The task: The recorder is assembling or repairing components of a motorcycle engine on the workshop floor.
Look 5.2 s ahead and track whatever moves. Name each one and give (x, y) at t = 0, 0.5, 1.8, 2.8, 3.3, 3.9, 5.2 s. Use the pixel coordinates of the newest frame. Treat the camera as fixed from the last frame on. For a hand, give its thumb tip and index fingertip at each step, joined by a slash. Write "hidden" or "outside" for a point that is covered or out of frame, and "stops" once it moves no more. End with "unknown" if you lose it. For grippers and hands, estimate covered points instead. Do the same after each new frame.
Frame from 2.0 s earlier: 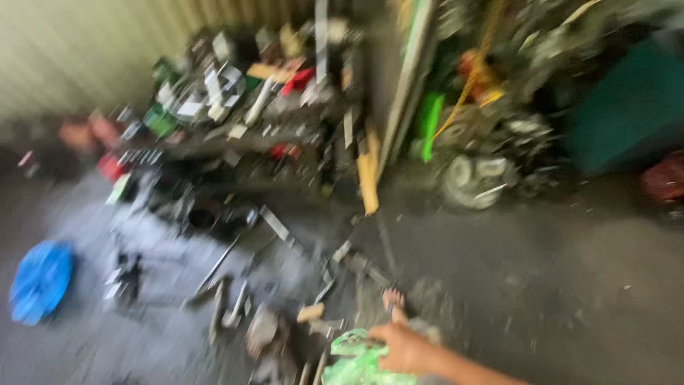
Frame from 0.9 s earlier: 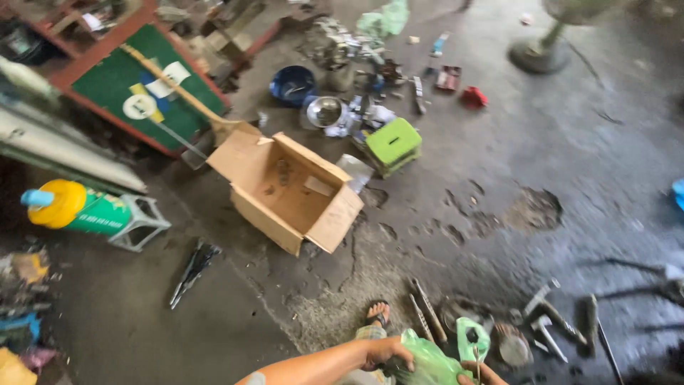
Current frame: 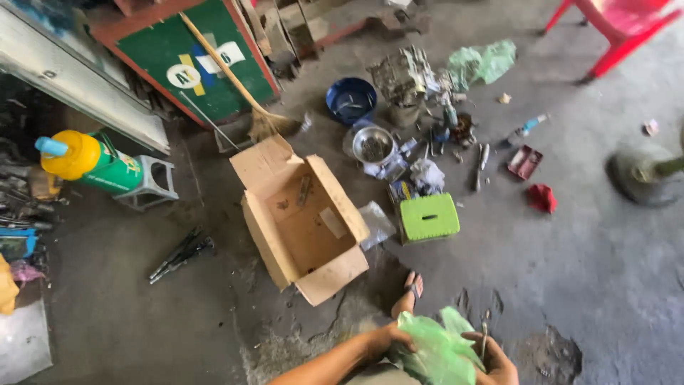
green plastic carrier bag: (440, 348) (468, 260) (385, 124) (421, 125) (396, 146) (386, 161) (393, 174)
silver combination wrench: (484, 337) (499, 248) hidden hidden hidden (388, 165) hidden
lime green plastic stool: (429, 217) (429, 217) (429, 217) (429, 217) (404, 213) hidden hidden
left hand: (409, 344)/(419, 340) (437, 267)/(447, 255) (373, 116)/(388, 114) (395, 187)/(393, 190) (396, 212)/(392, 212) (342, 187)/(333, 178) (387, 173)/(389, 169)
right hand: (462, 361)/(465, 338) (489, 267)/(492, 257) (397, 140)/(396, 130) (433, 133)/(430, 127) (406, 155)/(404, 151) (394, 169)/(391, 165) (402, 178)/(406, 178)

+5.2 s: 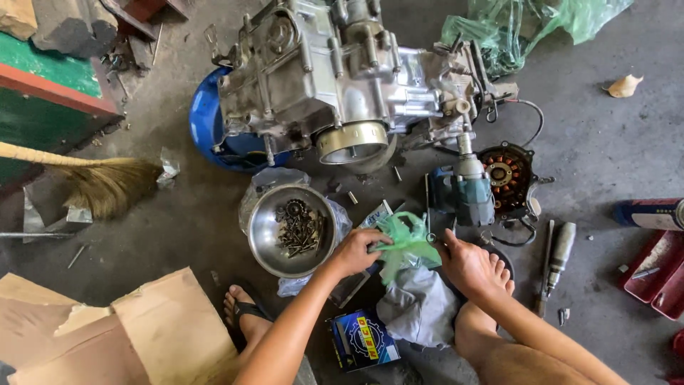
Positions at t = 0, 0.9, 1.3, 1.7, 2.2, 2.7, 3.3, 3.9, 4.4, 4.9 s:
green plastic carrier bag: (405, 244) (407, 237) (408, 237) (407, 238) (417, 240) (407, 234) (415, 231) (404, 239) (391, 230) (388, 222)
silver combination wrench: hidden hidden hidden hidden hidden hidden hidden (519, 263) (503, 259) (503, 259)
left hand: (385, 252)/(390, 244) (377, 257)/(393, 242) (395, 262)/(384, 253) (392, 248)/(387, 253) (378, 238)/(380, 235) (418, 280)/(421, 267) (399, 250)/(411, 245) (391, 265)/(390, 211) (376, 237)/(378, 237) (386, 230)/(387, 228)
right hand: (429, 250)/(441, 241) (431, 255)/(428, 242) (423, 265)/(424, 256) (417, 269)/(421, 258) (451, 270)/(447, 258) (466, 280)/(454, 260) (488, 278)/(476, 257) (464, 280)/(471, 252) (401, 274)/(394, 248) (409, 273)/(420, 264)

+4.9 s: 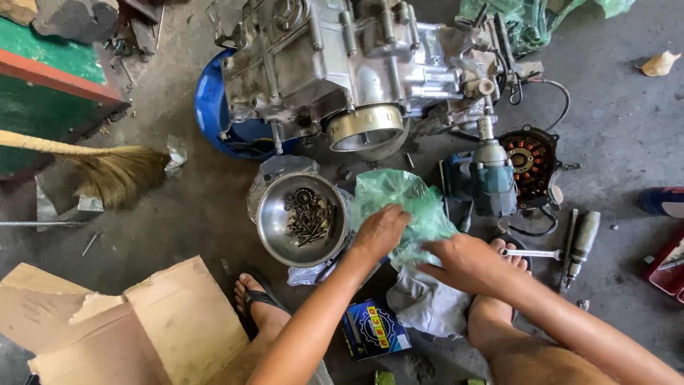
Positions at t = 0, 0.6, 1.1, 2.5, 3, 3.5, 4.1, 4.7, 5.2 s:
green plastic carrier bag: (404, 214) (393, 218) (391, 230) (417, 226) (408, 221) (407, 225) (408, 247) (415, 253) (415, 256)
steel flywheel puller: hidden hidden hidden (373, 220) (389, 252) (375, 245) (372, 247) (373, 251) (388, 247)
small bunch of dark bolts: hidden hidden hidden hidden hidden hidden (428, 229) (439, 241) (431, 227)
left hand: (401, 221)/(403, 220) (387, 222)/(398, 199) (376, 234)/(384, 211) (374, 224)/(375, 196) (371, 239)/(383, 238) (359, 231)/(368, 231) (365, 236)/(370, 236) (368, 236)/(374, 238) (376, 230)/(380, 237)
right hand: (424, 268)/(436, 259) (407, 226)/(411, 220) (425, 234)/(430, 232) (439, 240)/(445, 233) (411, 232)/(409, 226) (413, 231)/(407, 219) (426, 241)/(423, 228) (443, 250)/(440, 244) (431, 227)/(429, 226)

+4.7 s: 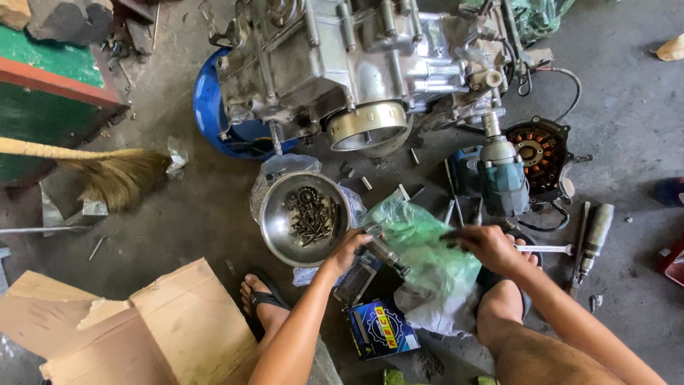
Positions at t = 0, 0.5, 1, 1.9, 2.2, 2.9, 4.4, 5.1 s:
green plastic carrier bag: (425, 251) (426, 256) (395, 271) stops
steel flywheel puller: (382, 250) (397, 245) (385, 302) (399, 205) (387, 186) (378, 204) (384, 180) (399, 179)
small bunch of dark bolts: (450, 236) (442, 223) (442, 207) (438, 195) (438, 195) (438, 195) (438, 195) hidden
left hand: (377, 234)/(382, 236) (384, 228)/(389, 235) (391, 282)/(390, 291) (397, 210)/(401, 174) (374, 180)/(387, 159) (356, 190)/(378, 155) (358, 159)/(376, 147) (360, 159)/(386, 152)
right hand: (454, 247)/(451, 240) (442, 223)/(440, 222) (438, 205)/(441, 203) (399, 221)/(393, 224) (386, 202)/(380, 200) (394, 254)/(385, 227) (374, 200)/(382, 203) (396, 198)/(396, 195)

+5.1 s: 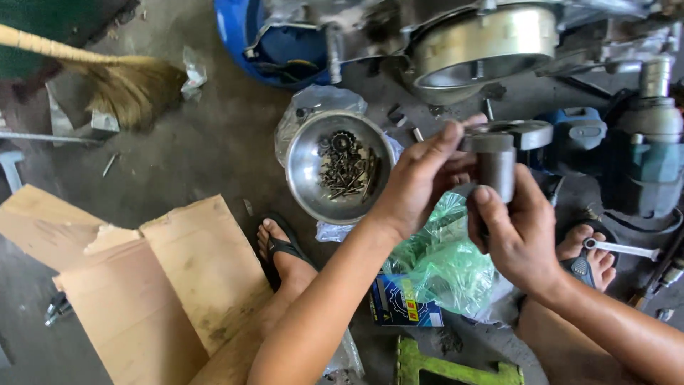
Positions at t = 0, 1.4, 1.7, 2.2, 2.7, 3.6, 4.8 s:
steel flywheel puller: (496, 163) (476, 127) (471, 109) (475, 106) (474, 113) (471, 133) (491, 141)
small bunch of dark bolts: hidden hidden hidden hidden (500, 181) (503, 167) hidden
left hand: (450, 128)/(480, 122) (447, 110)/(448, 109) (440, 101)/(446, 107) (429, 85)/(447, 99) (425, 69)/(452, 82) (430, 71)/(431, 86) (485, 63)/(473, 77)
right hand: (484, 188)/(481, 183) (453, 155)/(475, 138) (442, 146)/(470, 128) (464, 142)/(475, 106) (492, 184)/(498, 175) (490, 171)/(507, 163) (456, 135)/(475, 133)

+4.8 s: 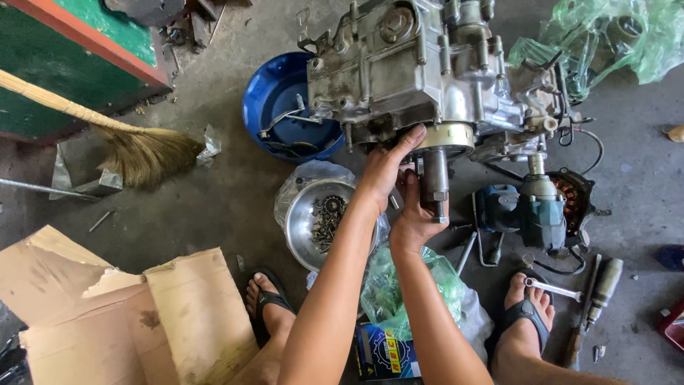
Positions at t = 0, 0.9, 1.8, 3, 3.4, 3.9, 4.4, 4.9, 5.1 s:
steel flywheel puller: (436, 176) (436, 173) (437, 176) (435, 173) (436, 168) (441, 171) (468, 151) (458, 153) (460, 149)
silver motorcycle engine: (419, 80) (419, 80) (419, 80) (419, 80) (422, 73) (427, 76) (424, 69) stops
left hand: (426, 128)/(422, 140) (422, 127)/(418, 139) (421, 129)/(417, 140) (425, 110)/(398, 127) (459, 81)/(441, 16) (434, 54)/(432, 29) (437, 43)/(430, 28) (452, 47)/(452, 31) (455, 43)/(450, 28)
right hand: (415, 175)/(427, 174) (418, 164)/(412, 178) (424, 168)/(433, 175) (422, 165)/(429, 170) (424, 168)/(434, 175) (425, 170)/(432, 172) (450, 159)/(459, 148) (446, 162)/(451, 160) (452, 158)/(443, 174)

